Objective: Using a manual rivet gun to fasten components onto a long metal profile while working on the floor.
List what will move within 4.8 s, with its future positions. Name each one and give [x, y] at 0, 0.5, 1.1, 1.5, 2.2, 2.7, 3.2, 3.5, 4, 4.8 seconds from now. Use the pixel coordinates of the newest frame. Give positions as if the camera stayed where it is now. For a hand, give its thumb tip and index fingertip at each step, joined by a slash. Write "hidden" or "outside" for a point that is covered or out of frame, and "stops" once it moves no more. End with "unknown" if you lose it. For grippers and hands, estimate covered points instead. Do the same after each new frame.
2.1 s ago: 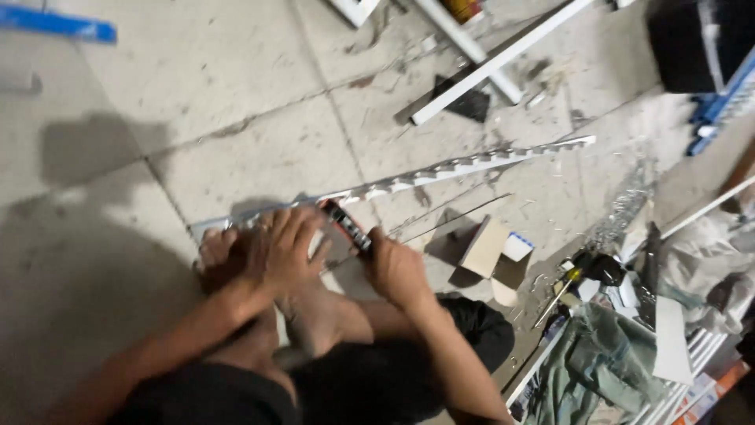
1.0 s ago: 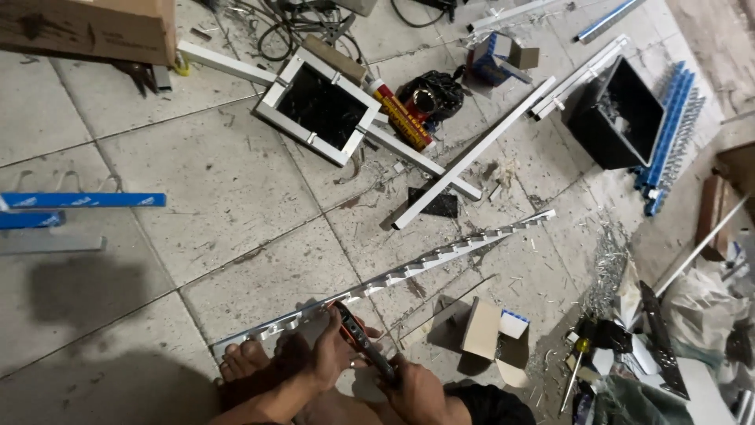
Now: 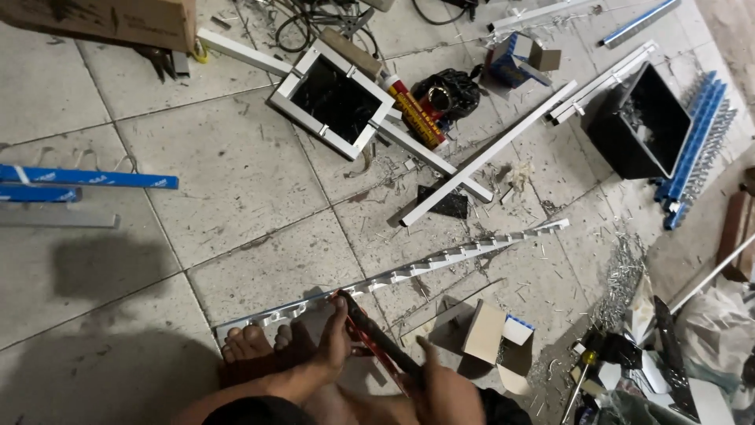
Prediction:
right hand: [407, 381]/[424, 342] [371, 386]/[375, 386] [376, 388]/[391, 370] [369, 380]/[385, 375] [367, 381]/[379, 388] [392, 395]/[412, 349] [364, 379]/[376, 383] [366, 381]/[377, 382] [375, 376]/[391, 373] [370, 384]/[378, 382]

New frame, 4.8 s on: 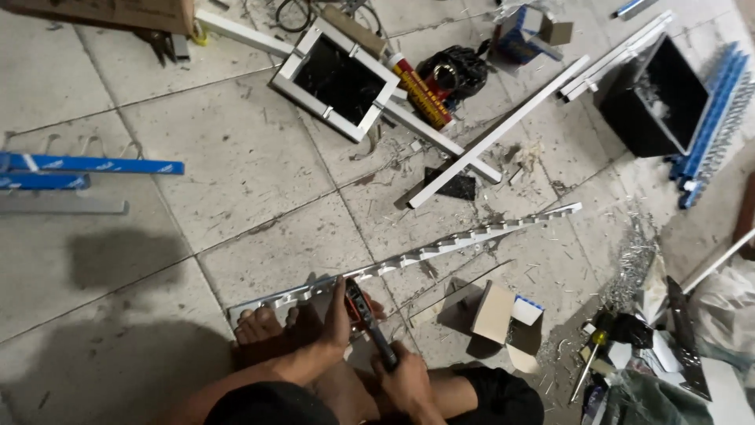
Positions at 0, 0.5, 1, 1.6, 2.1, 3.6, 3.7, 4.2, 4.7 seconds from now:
orange and black rivet gun: [372, 322] [426, 309] [451, 329] [368, 369] [357, 305] [322, 325] [322, 325] [316, 328] [372, 321]
small silver rivet: hidden hidden hidden hidden hidden [398, 316] [397, 315] [396, 316] [433, 302]
left hand: [337, 279]/[369, 301] [353, 292]/[375, 312] [419, 359]/[435, 308] [378, 390]/[388, 370] [369, 322]/[385, 290] [330, 335]/[349, 304] [336, 335]/[348, 302] [338, 337]/[341, 303] [405, 338]/[403, 290]
right hand: [378, 362]/[386, 360] [429, 357]/[435, 357] [483, 397]/[478, 352] [520, 338]/[521, 327] [517, 323]/[519, 326] [411, 317]/[411, 314] [406, 317]/[407, 315] [397, 320]/[398, 317] [355, 352]/[357, 319]

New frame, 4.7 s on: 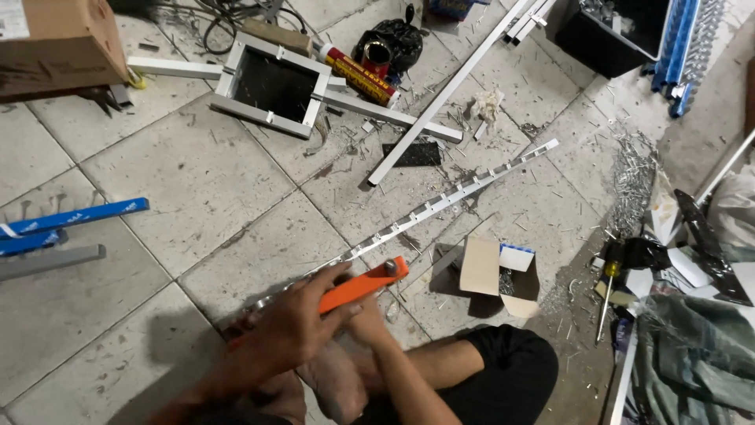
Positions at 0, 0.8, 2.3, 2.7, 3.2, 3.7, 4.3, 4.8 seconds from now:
orange and black rivet gun: [333, 299] [402, 280] [467, 267] [386, 277] [362, 275] [361, 282] [370, 283] [377, 290]
small silver rivet: [390, 267] [419, 224] hidden hidden hidden hidden hidden hidden
left hand: [353, 308]/[347, 263] [262, 312]/[250, 306] [293, 231]/[275, 227] [331, 270]/[324, 253] [328, 274]/[327, 265] [333, 277]/[329, 266] [340, 249]/[359, 242] [345, 246]/[371, 270]
right hand: [330, 332]/[331, 301] [391, 285]/[383, 281] [447, 265]/[448, 256] [385, 295]/[401, 293] [367, 293]/[381, 288] [374, 303]/[380, 286] [377, 317]/[391, 307] [384, 329]/[396, 328]

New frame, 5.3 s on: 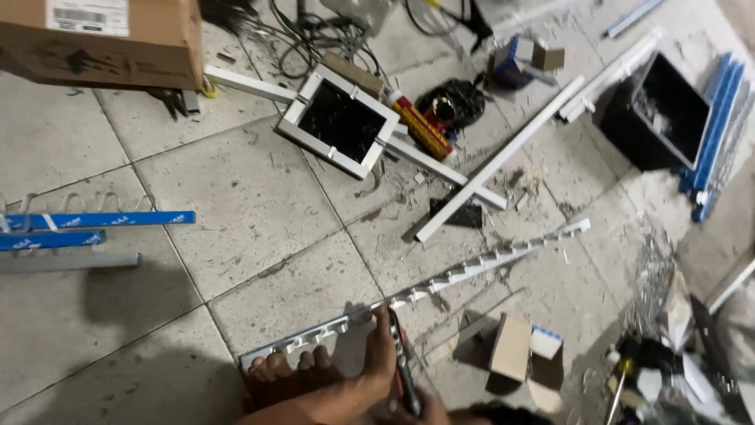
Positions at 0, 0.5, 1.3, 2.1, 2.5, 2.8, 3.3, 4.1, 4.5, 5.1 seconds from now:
right hand: [399, 409]/[407, 387] [396, 404]/[413, 392] [394, 399]/[406, 398] [393, 397]/[406, 398] [426, 402]/[434, 378] [394, 403]/[399, 406] [448, 387]/[443, 368] [424, 393]/[431, 375] [381, 409]/[386, 398] [435, 396]/[432, 382]

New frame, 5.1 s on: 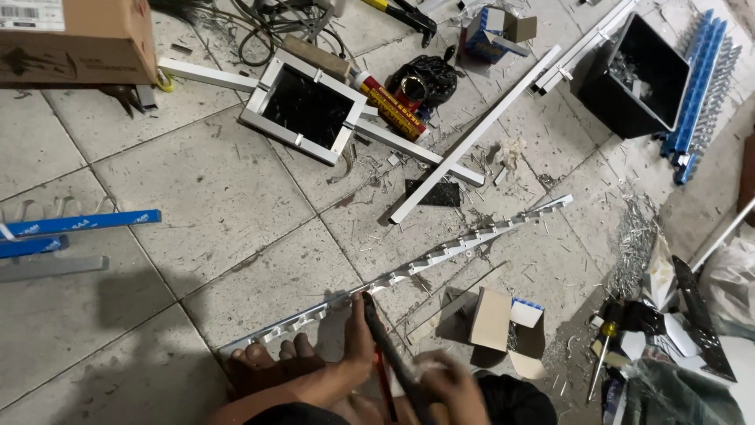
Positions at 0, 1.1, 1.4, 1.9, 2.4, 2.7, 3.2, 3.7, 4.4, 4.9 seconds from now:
orange and black rivet gun: [387, 352] [378, 341] [375, 338] [377, 336] [404, 338] [435, 329] [433, 335] [378, 356] [343, 349] [340, 353]
left hand: [348, 294]/[367, 321] [350, 294]/[377, 317] [348, 293]/[376, 315] [347, 292]/[377, 318] [386, 289]/[404, 302] [415, 291]/[445, 297] [433, 362]/[437, 331] [389, 364]/[414, 358] [360, 357]/[372, 343] [359, 363]/[366, 349]
right hand: [418, 375]/[415, 362] [385, 390]/[400, 356] [369, 385]/[378, 381] [373, 381]/[382, 377] [411, 388]/[423, 377] [433, 380]/[442, 346] [418, 411]/[425, 374] [519, 334]/[523, 331] [510, 327]/[515, 325] [509, 328]/[513, 332]

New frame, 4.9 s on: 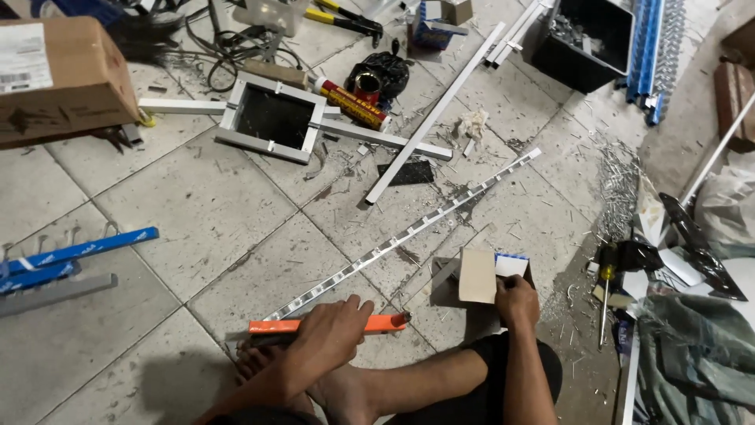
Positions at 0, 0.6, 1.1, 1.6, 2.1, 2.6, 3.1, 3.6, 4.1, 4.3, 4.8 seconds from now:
orange and black rivet gun: [334, 325] [334, 325] [327, 325] [325, 325] [325, 327] [371, 302] [398, 292] [448, 285] [380, 293] [368, 287] [363, 291]
long silver metal profile with hooks: [395, 241] [395, 241] [395, 241] [395, 241] [395, 241] [395, 241] [395, 241] [398, 227] [382, 245] [375, 251] [374, 251]
small silver rivet: hidden [419, 312] [398, 309] [400, 315] [414, 285] [427, 256] [402, 232] hidden hidden hidden hidden
left hand: [354, 332]/[358, 317] [342, 322]/[358, 310] [339, 323]/[351, 310] [337, 321]/[347, 315] [339, 331]/[338, 329] [396, 305]/[388, 280] [413, 298]/[401, 271] [345, 287]/[340, 261] [331, 292]/[322, 272] [328, 292]/[326, 278] [318, 290]/[323, 282]
right hand: [499, 282]/[505, 286] [429, 301]/[432, 304] [406, 310]/[400, 304] [406, 322]/[400, 314] [396, 342]/[388, 303] [388, 316]/[395, 275] [393, 299]/[398, 273] [434, 280]/[430, 282] [387, 316]/[391, 309] [371, 310]/[378, 305] [372, 311]/[377, 301]

